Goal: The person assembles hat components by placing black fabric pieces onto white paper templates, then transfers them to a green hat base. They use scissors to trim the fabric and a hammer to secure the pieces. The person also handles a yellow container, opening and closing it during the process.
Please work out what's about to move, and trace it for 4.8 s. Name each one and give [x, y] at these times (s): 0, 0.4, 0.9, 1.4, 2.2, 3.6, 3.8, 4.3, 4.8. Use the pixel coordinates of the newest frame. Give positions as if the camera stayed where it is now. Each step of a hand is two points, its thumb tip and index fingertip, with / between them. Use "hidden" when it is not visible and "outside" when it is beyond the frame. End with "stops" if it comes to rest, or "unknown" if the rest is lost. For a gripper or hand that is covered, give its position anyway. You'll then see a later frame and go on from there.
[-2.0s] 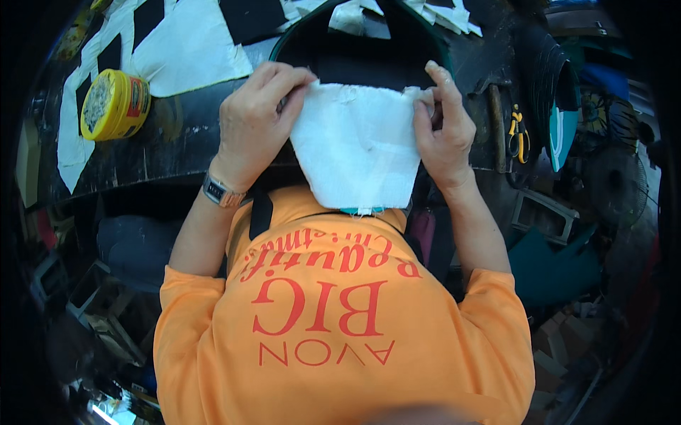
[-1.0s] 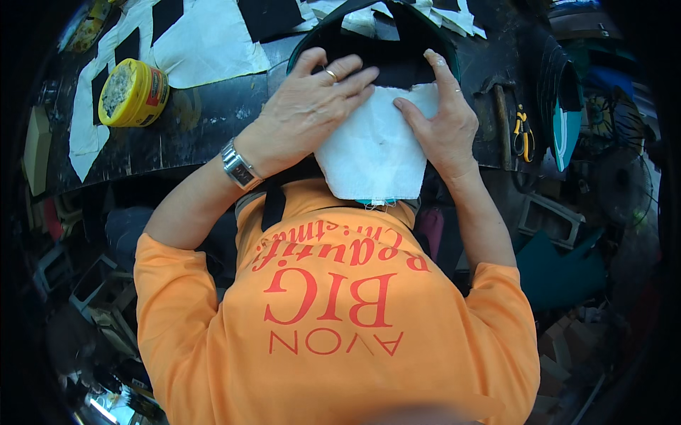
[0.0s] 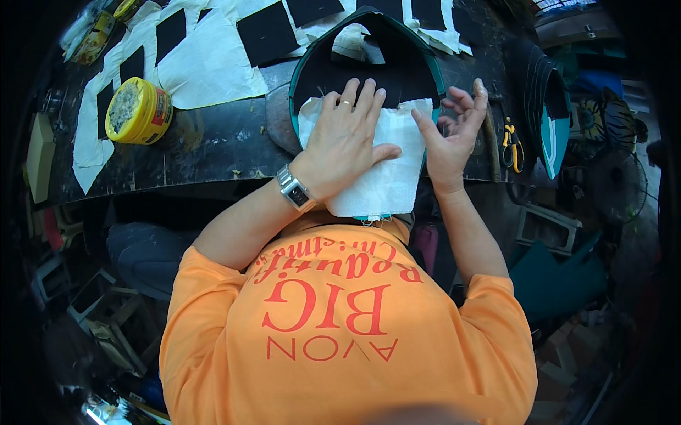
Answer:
black and teal shoe upper: [368, 85] [353, 82] [244, 116] [302, 77] [334, 94] stops
white fabric piece: [381, 170] [366, 169] [260, 231] [352, 194] [352, 183] stops
left hand: [394, 146]/[379, 91] [385, 105]/[376, 67] [239, 122]/[276, 91] [355, 119]/[348, 51] [367, 164]/[367, 108] [357, 139]/[367, 121] [358, 139]/[369, 120] [360, 141]/[371, 117] [361, 146]/[374, 118]
right hand: [421, 113]/[474, 79] [400, 116]/[438, 66] [271, 196]/[231, 166] [399, 137]/[425, 53] [422, 117]/[404, 75] [424, 103]/[389, 87] [427, 104]/[390, 87] [421, 115]/[390, 88] [409, 71]/[394, 41]

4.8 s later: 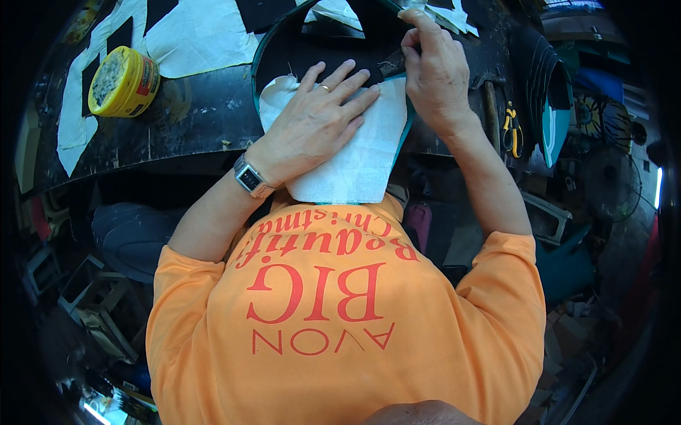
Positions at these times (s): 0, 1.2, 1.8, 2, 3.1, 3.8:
black and teal shoe upper: [336, 62] [349, 65] [356, 57] [392, 56] [383, 62] [373, 65]
white fabric piece: [351, 154] [357, 158] [372, 155] [409, 126] [433, 118] [428, 114]
left hand: [360, 118]/[375, 90] [360, 112]/[390, 83] [387, 126]/[394, 76] [362, 106]/[362, 65] [360, 112]/[354, 90] [336, 115]/[334, 105]
right hand: [416, 44]/[403, 12] [421, 99]/[409, 71] [420, 77]/[445, 17] [451, 47]/outside [354, 114]/[385, 46] [365, 119]/[386, 54]

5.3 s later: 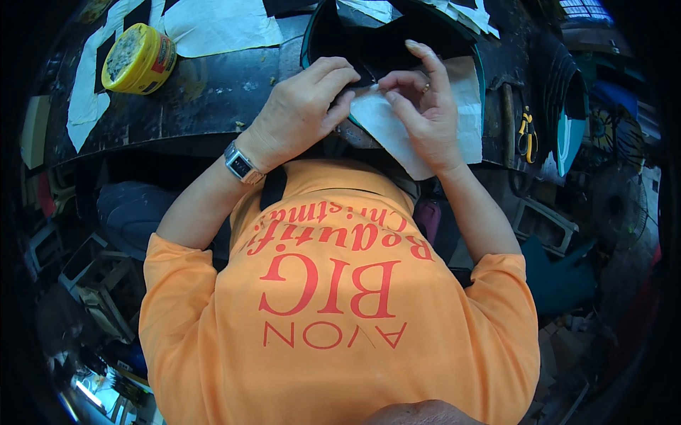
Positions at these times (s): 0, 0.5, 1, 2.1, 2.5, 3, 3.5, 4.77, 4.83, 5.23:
black and teal shoe upper: [392, 58] [391, 62] [394, 61] [395, 68] [392, 65] [379, 79] [390, 74] [402, 75] stops
white fabric piece: [410, 125] [431, 124] [423, 128] [428, 114] [400, 139] [397, 142] [390, 153] [402, 144] stops
claw hammer with wooden handle: [508, 113] [508, 113] [508, 113] [381, 125] [425, 109] [456, 97] [380, 53] [442, 99] stops
left hand: [352, 97]/[356, 74] [355, 89]/[353, 77] [348, 144]/[368, 109] [368, 27]/outside [381, 32]/[403, 0] [376, 17]/[383, 1] [395, 3]/[384, 1] [418, 6]/outside [419, 7]/outside [427, 13]/outside
right hand: [391, 96]/[409, 44] [364, 89]/[378, 27] [495, 107]/[520, 80] [380, 138]/[382, 117] [414, 136]/[415, 120] [452, 132]/[449, 100] [383, 75]/[387, 54] [438, 113]/[443, 95] [445, 117]/[449, 98] [448, 119]/[452, 99]

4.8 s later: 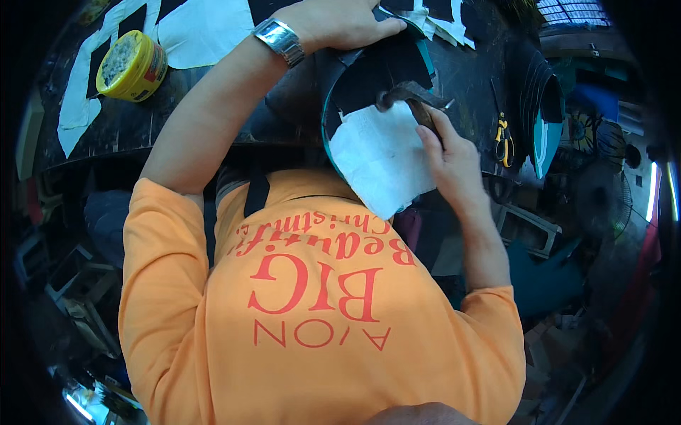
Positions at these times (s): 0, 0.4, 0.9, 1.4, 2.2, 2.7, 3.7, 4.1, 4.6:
black and teal shoe upper: [381, 85] [379, 85] [378, 87] [382, 81] [375, 83] [373, 82] [354, 98] stops
claw hammer with wooden handle: [419, 109] [422, 107] [435, 111] [430, 58] [486, 105] [482, 114] [473, 114] [482, 123] [482, 123]
left hand: [398, 22]/[360, 9] [405, 28]/[363, 14] [408, 30]/[366, 15] [408, 25]/[368, 18] [402, 19]/[362, 12] [400, 1]/[373, 1] [332, 203]/[349, 184] [276, 118]/[285, 102] [291, 80]/[297, 64]
right hand: [421, 126]/[425, 108] [424, 128]/[428, 108] [429, 129]/[434, 111] [431, 71]/[437, 55] [451, 121]/[458, 99] [469, 113]/[482, 98] [465, 121]/[486, 102] [443, 116]/[471, 88] [367, 223]/[360, 167]

